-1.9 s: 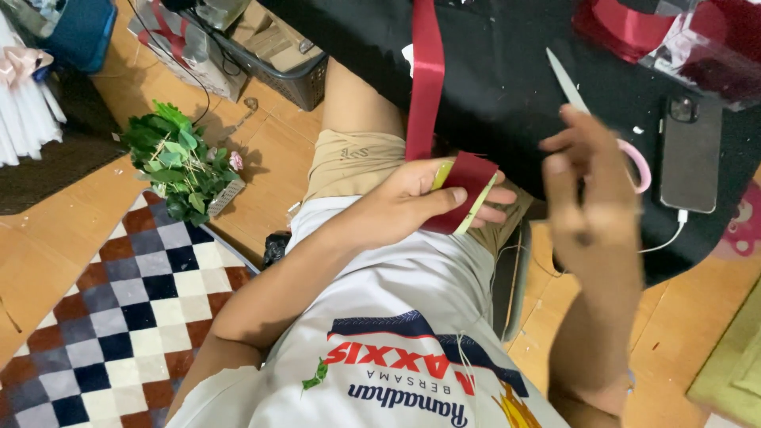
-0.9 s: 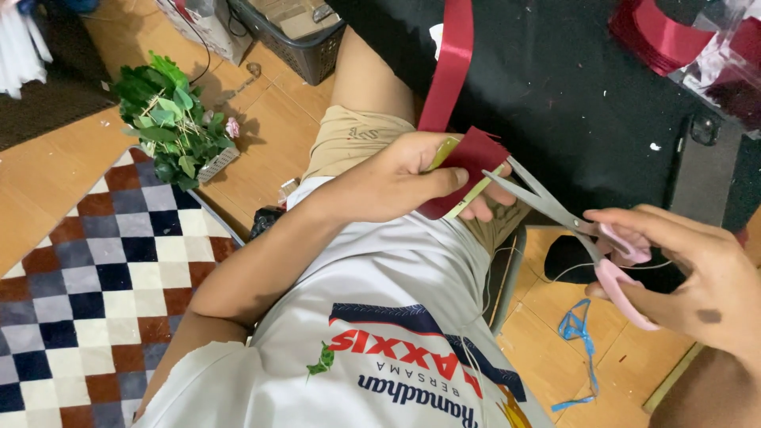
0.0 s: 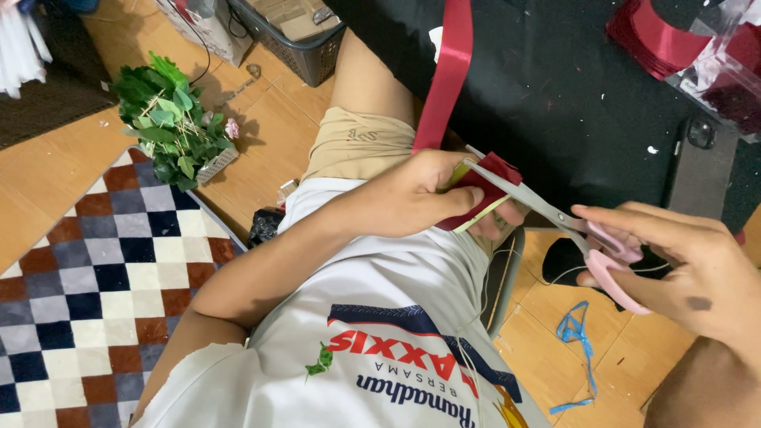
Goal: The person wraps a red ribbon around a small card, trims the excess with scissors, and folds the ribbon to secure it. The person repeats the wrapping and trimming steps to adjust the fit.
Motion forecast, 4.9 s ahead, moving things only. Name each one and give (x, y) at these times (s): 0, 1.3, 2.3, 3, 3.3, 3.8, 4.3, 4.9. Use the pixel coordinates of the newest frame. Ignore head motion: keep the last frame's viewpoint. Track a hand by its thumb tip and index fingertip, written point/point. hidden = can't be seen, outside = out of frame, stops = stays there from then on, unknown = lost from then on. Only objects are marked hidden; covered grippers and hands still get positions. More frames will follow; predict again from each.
pink-handled scissors: (564, 220) (574, 218) (575, 219) (594, 202) (569, 212) (565, 212) (567, 219) (628, 136)
small card wrapped in red ribbon: (480, 193) (482, 191) (474, 193) (469, 182) (472, 187) (470, 190) (465, 189) (522, 166)
left hand: (487, 192)/(518, 187) (489, 185)/(521, 179) (489, 189)/(514, 197) (477, 174)/(504, 179) (486, 183)/(514, 187) (487, 188)/(512, 194) (478, 182)/(512, 179) (542, 156)/(578, 148)
right hand: (588, 256)/(573, 216) (606, 259)/(583, 212) (601, 259)/(578, 216) (621, 244)/(604, 201) (598, 254)/(580, 211) (599, 252)/(578, 219) (596, 257)/(583, 222) (645, 161)/(641, 147)

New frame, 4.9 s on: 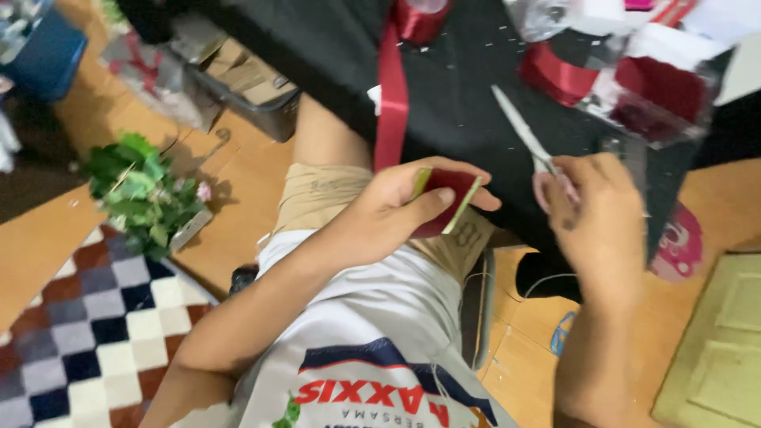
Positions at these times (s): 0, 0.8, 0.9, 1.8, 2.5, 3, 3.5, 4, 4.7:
small card wrapped in red ribbon: (445, 201) (476, 195) (470, 196) (463, 217) (474, 191) (458, 187) (418, 203) (368, 163) (268, 161)
roll of red satin ribbon: (421, 15) (421, 15) (421, 15) (421, 15) (421, 15) (421, 15) (388, 30) (415, 31) (446, 42)
left hand: (456, 191)/(487, 178) (480, 217)/(487, 215) (463, 221)/(464, 228) (457, 268)/(459, 256) (446, 222)/(439, 202) (432, 223)/(426, 227) (385, 232)/(361, 252) (341, 196)/(340, 200) (257, 196)/(264, 190)
right hand: (555, 177)/(550, 166) (482, 204)/(485, 203) (474, 203)/(478, 202) (489, 201)/(480, 202) (479, 211)/(477, 204) (486, 219)/(529, 217) (416, 48)/(404, 19) (431, 43)/(429, 25) (446, 24)/(451, 17)

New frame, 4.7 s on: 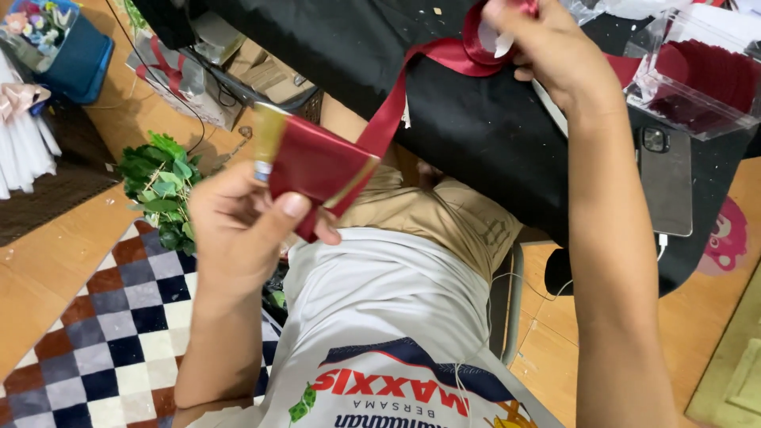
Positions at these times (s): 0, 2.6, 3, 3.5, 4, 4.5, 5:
small card wrapped in red ribbon: (313, 163) (406, 80) (478, 125) (481, 208) (481, 206) (497, 178) (502, 189)
roll of red satin ribbon: (496, 32) hidden hidden hidden outside stops
left hand: (302, 199)/(308, 192) (381, 88)/(377, 103) (447, 162)/(440, 176) (461, 213)/(484, 202) (468, 213)/(474, 178) (472, 208)/(474, 203) (482, 211)/(474, 222)
right hand: (495, 11)/(498, 2) outside (486, 147)/(480, 147) (508, 220)/(515, 171) (520, 213)/(521, 210) (518, 207)/(540, 207) (526, 202)/(527, 205)

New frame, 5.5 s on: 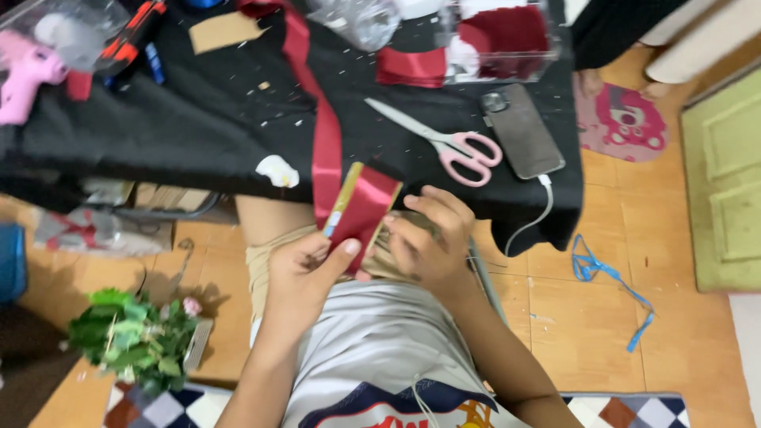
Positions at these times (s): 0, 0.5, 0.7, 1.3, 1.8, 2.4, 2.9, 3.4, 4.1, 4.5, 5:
small card wrapped in red ribbon: (360, 214) (393, 204) (386, 204) (387, 213) (359, 222) (374, 211) (393, 221) (350, 237) (361, 207) (429, 207) (475, 216)
left hand: (364, 245)/(368, 249) (377, 253)/(379, 253) (371, 255)/(377, 243) (370, 249)/(367, 252) (369, 253)/(365, 253) (372, 250)/(368, 252) (379, 263)/(363, 261) (371, 258)/(370, 263) (378, 248)/(378, 254) (378, 258)/(375, 247) (368, 220)/(369, 207)
right hand: (394, 221)/(396, 216) (414, 214)/(415, 212) (412, 210)/(425, 197) (409, 217)/(411, 215) (386, 218)/(371, 212) (396, 215)/(415, 192) (417, 220)/(414, 215) (382, 222)/(371, 212) (393, 221)/(382, 213) (453, 217)/(452, 215) (488, 224)/(480, 197)

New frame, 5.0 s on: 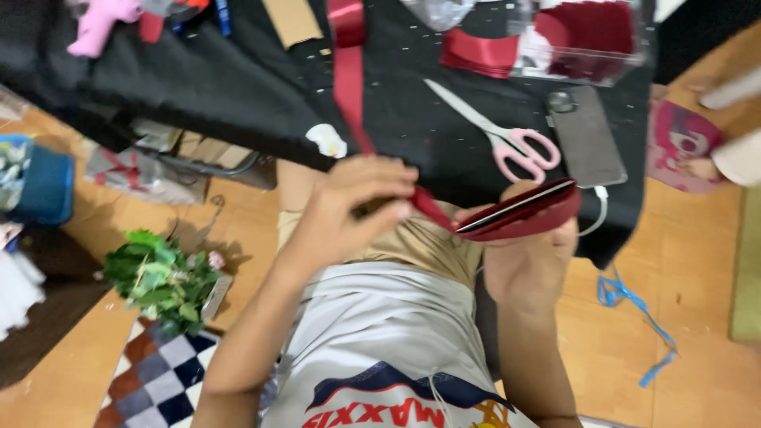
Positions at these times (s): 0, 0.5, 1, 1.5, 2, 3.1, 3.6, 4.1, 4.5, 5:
small card wrapped in red ribbon: (518, 212) (479, 240) (357, 294) (254, 287) (284, 245) (403, 208) (351, 246) (402, 208) (374, 230) (366, 222)
roll of red satin ribbon: (346, 18) (337, 31) (221, 292) (243, 298) (247, 304) stops
left hand: (407, 200)/(410, 187) (293, 17)/(288, 27) (215, 288)/(209, 284) (240, 302)/(225, 320) (181, 286)/(193, 271) (369, 267)/(370, 280) (354, 262)/(370, 266) (371, 259)/(375, 282) (376, 254)/(386, 268) (362, 256)/(383, 254)
right hand: (531, 221)/(526, 192) (503, 235)/(499, 229) (359, 286)/(351, 268) (249, 282)/(258, 268) (281, 246)/(294, 222) (426, 215)/(422, 213) (385, 236)/(383, 222) (434, 218)/(440, 202) (399, 233)/(398, 228) (397, 231)/(385, 219)

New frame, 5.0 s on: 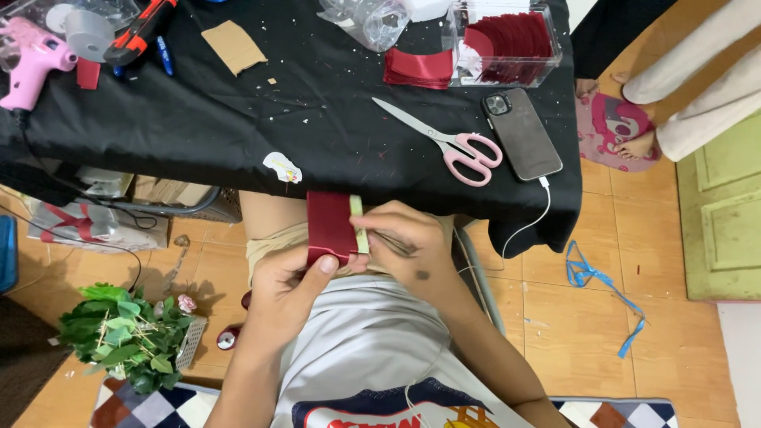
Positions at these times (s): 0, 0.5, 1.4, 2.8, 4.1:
small card wrapped in red ribbon: (337, 226) (364, 213) (387, 197) (406, 224) (391, 220)
left hand: (336, 258)/(356, 254) (353, 251)/(352, 278) (371, 274)/(369, 242) (376, 239)/(375, 241) (361, 241)/(366, 213)
right hand: (368, 232)/(355, 222) (401, 214)/(404, 198) (411, 209)/(436, 176) (457, 201)/(419, 175) (410, 232)/(421, 179)

